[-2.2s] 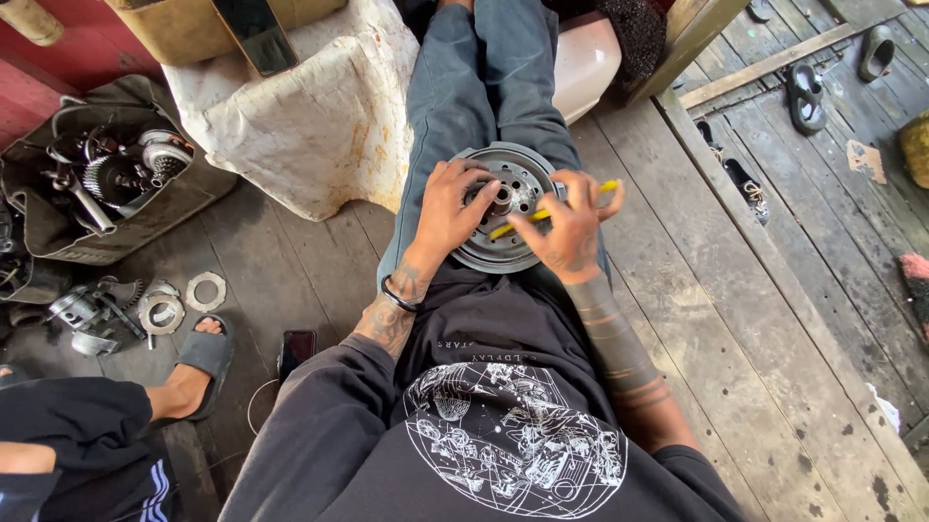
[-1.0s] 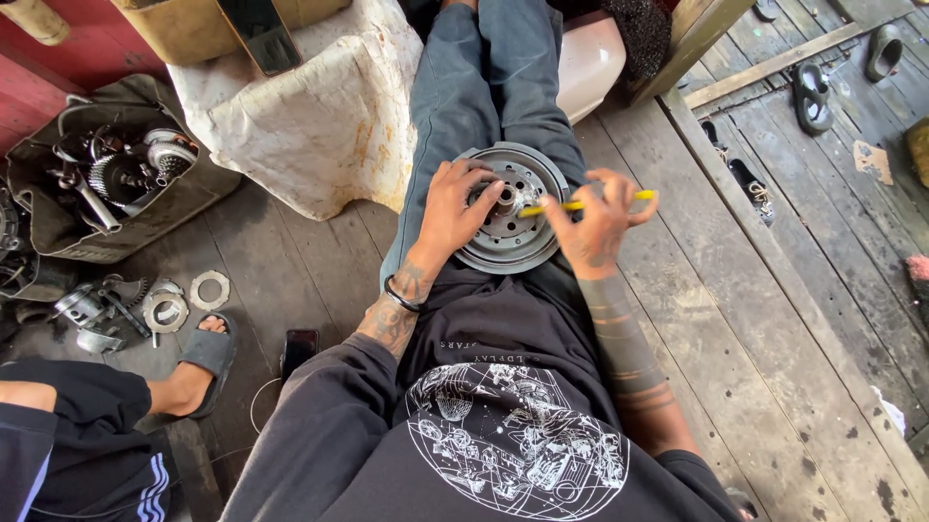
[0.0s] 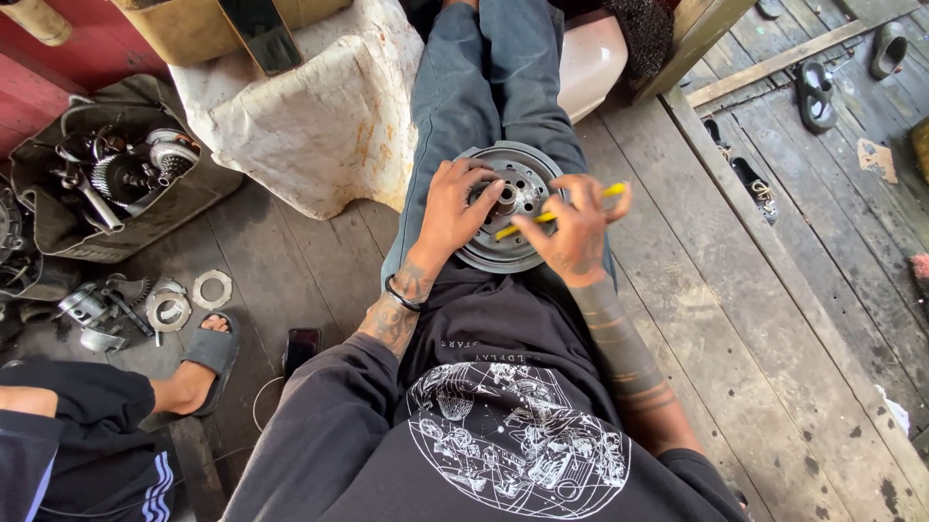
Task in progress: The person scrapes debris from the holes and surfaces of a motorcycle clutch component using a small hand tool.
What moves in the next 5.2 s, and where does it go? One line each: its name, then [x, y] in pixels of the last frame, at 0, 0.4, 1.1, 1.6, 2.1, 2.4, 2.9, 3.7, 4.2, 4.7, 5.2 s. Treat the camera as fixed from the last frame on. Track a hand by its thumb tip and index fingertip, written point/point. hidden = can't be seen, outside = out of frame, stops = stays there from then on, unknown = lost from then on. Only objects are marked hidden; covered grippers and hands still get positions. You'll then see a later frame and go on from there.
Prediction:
yellow hand scraper tool: [559, 212] [576, 206] [586, 203] [596, 202] [599, 203] [571, 210] [579, 208] [563, 214] [580, 210] [598, 207] [601, 206]
right hand: [503, 213]/[539, 220] [527, 200]/[560, 209] [533, 196]/[568, 205] [548, 188]/[583, 205] [559, 185]/[589, 206] [520, 197]/[556, 212] [526, 194]/[562, 209] [518, 205]/[553, 215] [529, 202]/[564, 212] [555, 191]/[587, 203] [556, 191]/[589, 203]

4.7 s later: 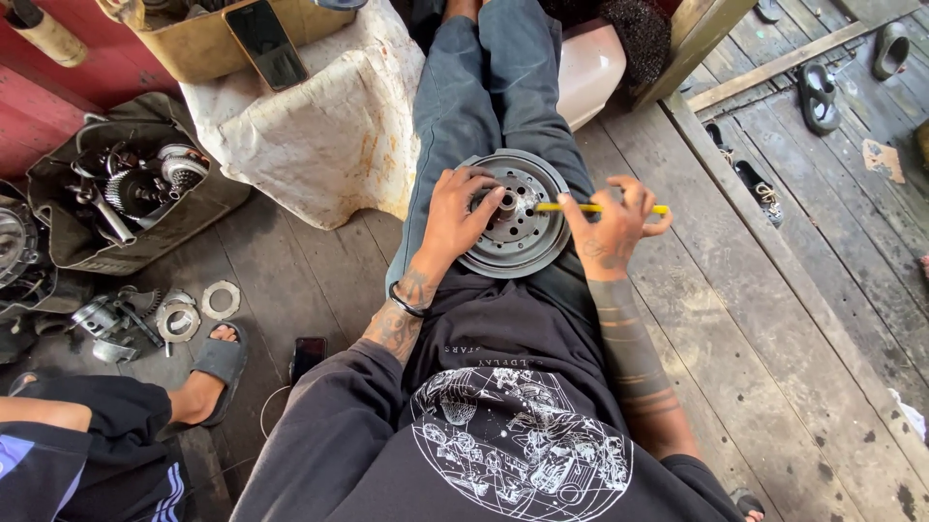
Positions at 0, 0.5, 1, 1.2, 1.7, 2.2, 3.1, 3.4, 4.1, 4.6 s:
yellow hand scraper tool: [599, 209] [602, 208] [598, 206] [563, 214] [584, 207] [599, 205] [593, 198] [557, 219] [589, 196] [579, 210]
right hand: [556, 194]/[588, 205] [557, 194]/[590, 205] [549, 193]/[582, 208] [509, 207]/[548, 217] [534, 193]/[569, 208] [555, 187]/[589, 204] [546, 180]/[584, 200] [494, 222]/[543, 224] [548, 174]/[580, 200] [520, 199]/[565, 214]

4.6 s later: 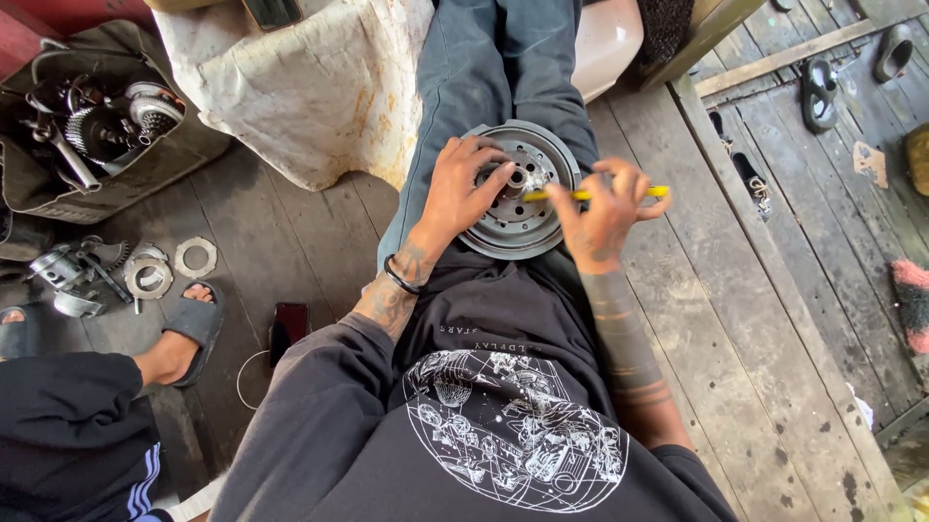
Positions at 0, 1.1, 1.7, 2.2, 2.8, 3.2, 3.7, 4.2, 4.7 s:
yellow hand scraper tool: [594, 194] [588, 197] [599, 201] [607, 197] [590, 206] [587, 198] [564, 188] [591, 184] [601, 181]
left hand: [510, 160]/[511, 165] [509, 160]/[511, 165] [510, 162]/[509, 167] [509, 160]/[510, 166] [509, 159]/[511, 164] [507, 157]/[509, 162] [500, 146]/[499, 151] [503, 153]/[498, 160] [501, 151]/[503, 158]
right hand: [533, 179]/[578, 197] [531, 184]/[574, 199] [553, 181]/[590, 202] [561, 175]/[598, 199] [535, 188]/[577, 207] [529, 186]/[573, 200] [506, 189]/[550, 194] [536, 171]/[576, 187] [556, 161]/[593, 181]

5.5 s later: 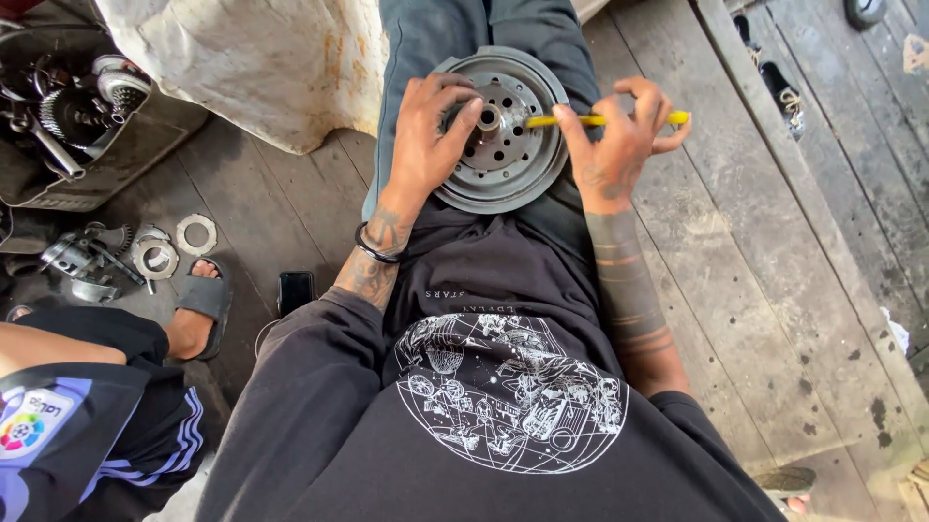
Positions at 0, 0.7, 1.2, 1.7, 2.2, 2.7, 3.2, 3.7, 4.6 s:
yellow hand scraper tool: [605, 120] [550, 143] [579, 131] [594, 126] [603, 127] [584, 139] [563, 150] [544, 157] [556, 153]
right hand: [551, 107]/[585, 123] [481, 149]/[530, 154] [521, 125]/[561, 137] [547, 111]/[587, 123] [553, 108]/[591, 125] [519, 123]/[565, 138] [499, 140]/[542, 154] [481, 161]/[524, 165] [494, 146]/[538, 155]

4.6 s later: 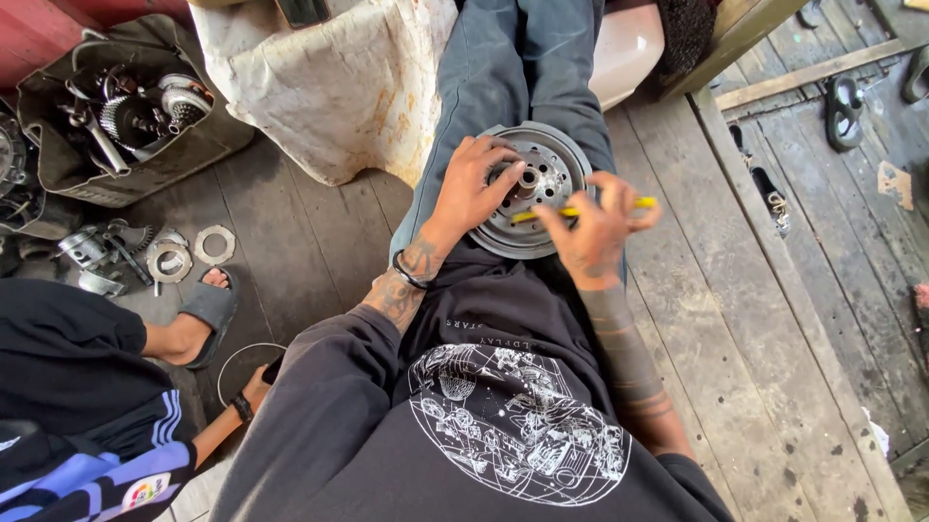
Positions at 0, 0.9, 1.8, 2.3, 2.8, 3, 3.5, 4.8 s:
yellow hand scraper tool: [582, 210] [606, 204] [621, 201] [613, 200] [596, 211] [610, 200] [611, 194] [599, 199]
right hand: [526, 197]/[565, 210] [551, 188]/[587, 204] [572, 176]/[608, 198] [563, 177]/[599, 201] [535, 195]/[577, 214] [561, 181]/[595, 198] [561, 173]/[599, 193] [546, 180]/[583, 202]

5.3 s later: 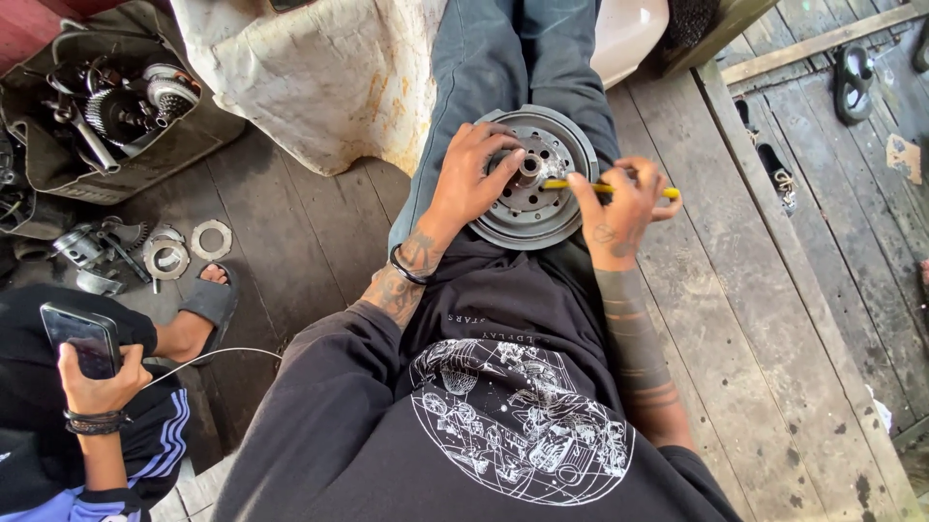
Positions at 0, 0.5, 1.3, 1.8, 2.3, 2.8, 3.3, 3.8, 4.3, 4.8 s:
yellow hand scraper tool: [608, 188] [625, 196] [628, 196] [607, 200] [607, 198] [639, 191] [605, 199] [595, 203] [622, 196] [624, 194]
left hand: [521, 146]/[524, 151] [616, 316]/[625, 307] [109, 376]/[116, 354] [71, 378]/[110, 355] [504, 404]/[507, 391] [586, 208]/[588, 196] [541, 169]/[541, 161] [541, 188]/[544, 160] [556, 189]/[557, 148] [550, 159]/[552, 151]
right hand: [559, 172]/[597, 188] [578, 171]/[616, 194] [586, 183]/[608, 201] [564, 189]/[589, 200] [565, 178]/[600, 196] [589, 170]/[627, 191] [550, 184]/[592, 197] [548, 188]/[586, 202] [593, 177]/[618, 195] [598, 176]/[618, 194]

